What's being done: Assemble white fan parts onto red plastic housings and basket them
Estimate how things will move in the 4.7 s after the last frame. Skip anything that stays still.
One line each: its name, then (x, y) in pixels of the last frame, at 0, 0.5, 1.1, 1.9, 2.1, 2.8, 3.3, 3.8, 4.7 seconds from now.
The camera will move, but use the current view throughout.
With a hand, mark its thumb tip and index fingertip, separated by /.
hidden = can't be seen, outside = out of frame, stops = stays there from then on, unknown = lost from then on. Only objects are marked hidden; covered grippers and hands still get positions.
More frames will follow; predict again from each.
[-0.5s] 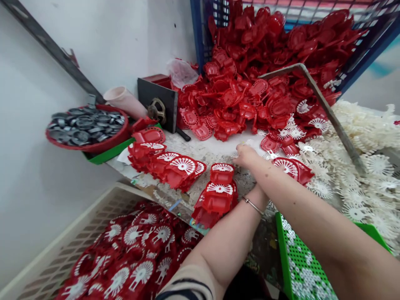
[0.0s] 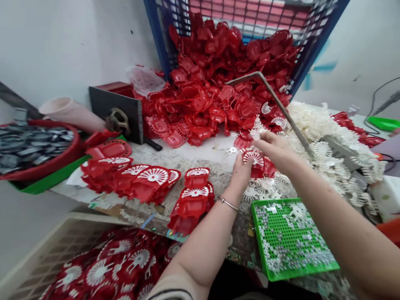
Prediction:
red plastic housing: (253, 163) (266, 190) (294, 252) outside outside outside (280, 289) (275, 279) (277, 269)
white plastic fan part: (257, 133) (362, 266) outside outside outside outside (285, 291) (280, 278) (283, 269)
right hand: (252, 143)/(253, 141) (364, 265)/(336, 238) outside/(347, 275) outside/(305, 269) outside/(297, 270) outside/(291, 272) outside (365, 291)/(358, 265) outside

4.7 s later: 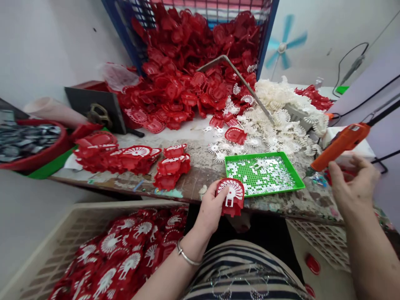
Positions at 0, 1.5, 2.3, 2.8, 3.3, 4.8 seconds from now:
orange electric screwdriver: (340, 146) (340, 146) (321, 143) (307, 143) (289, 142) (284, 143)
right hand: (320, 166)/(345, 156) (287, 174)/(285, 165) (306, 147)/(312, 147) unknown

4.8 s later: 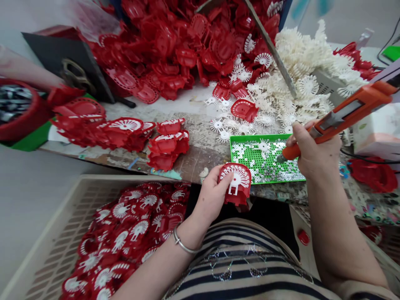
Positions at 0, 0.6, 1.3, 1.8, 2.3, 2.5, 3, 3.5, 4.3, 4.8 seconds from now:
orange electric screwdriver: (335, 122) (281, 149) (239, 153) (237, 155) (228, 160) (224, 162) (223, 162) (227, 158) (215, 158) (210, 166)
right hand: (293, 124)/(302, 130) (267, 131)/(284, 146) (243, 133)/(264, 147) (244, 133)/(262, 143) (242, 136)/(258, 145) (240, 138)/(254, 149) (240, 136)/(252, 149) (234, 137)/(250, 134) (228, 132)/(241, 136) (229, 139)/(245, 139)

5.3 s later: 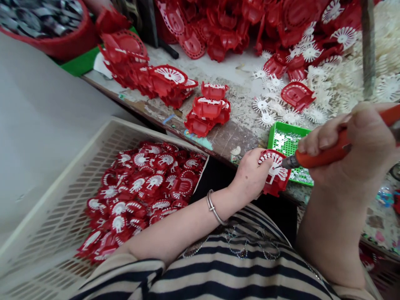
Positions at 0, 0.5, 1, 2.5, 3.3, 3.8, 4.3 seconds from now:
orange electric screwdriver: (349, 142) (349, 141) (353, 142) (343, 146) (343, 146) (342, 147) hidden

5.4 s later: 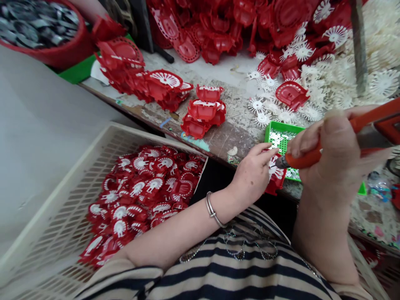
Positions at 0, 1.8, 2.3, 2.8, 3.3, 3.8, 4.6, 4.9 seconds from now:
red plastic housing: (275, 173) (176, 179) hidden hidden hidden hidden hidden hidden
white plastic fan part: (274, 168) (176, 176) hidden hidden hidden hidden hidden hidden
red plastic housing: (209, 92) (209, 92) (209, 92) (209, 92) (205, 83) (226, 75) (227, 155) (228, 166)
left hand: (266, 161)/(283, 154) (167, 175)/(171, 165) (191, 143)/(174, 123) (208, 126)/(197, 102) (208, 128)/(199, 102) (198, 113)/(183, 94) (225, 147)/(226, 141) (228, 159)/(231, 151)

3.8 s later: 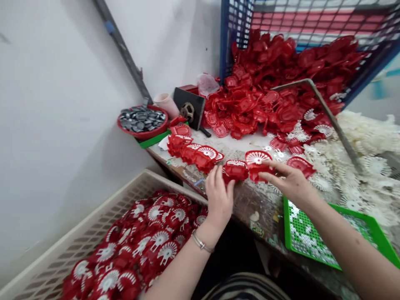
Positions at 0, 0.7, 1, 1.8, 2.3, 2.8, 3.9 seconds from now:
red plastic housing: (258, 164) (255, 223) (255, 234) (269, 242) (284, 249) (302, 253) (301, 253)
white plastic fan part: (280, 156) (280, 156) (278, 156) (312, 187) (287, 246) (304, 250) (304, 251)
left hand: (232, 182)/(224, 168) (254, 215)/(252, 206) (256, 227)/(256, 217) (265, 224)/(264, 216) (286, 237)/(279, 226) (301, 243)/(290, 227) (290, 235)/(291, 229)
right hand: (260, 175)/(260, 164) (278, 159)/(281, 160) (275, 156)/(280, 155) (311, 189)/(301, 185) (304, 254)/(286, 241) (304, 263)/(308, 239) (309, 267)/(317, 249)

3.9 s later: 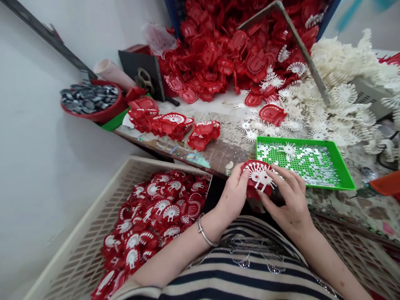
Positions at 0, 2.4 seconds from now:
right hand: (264, 187)/(266, 170) outside

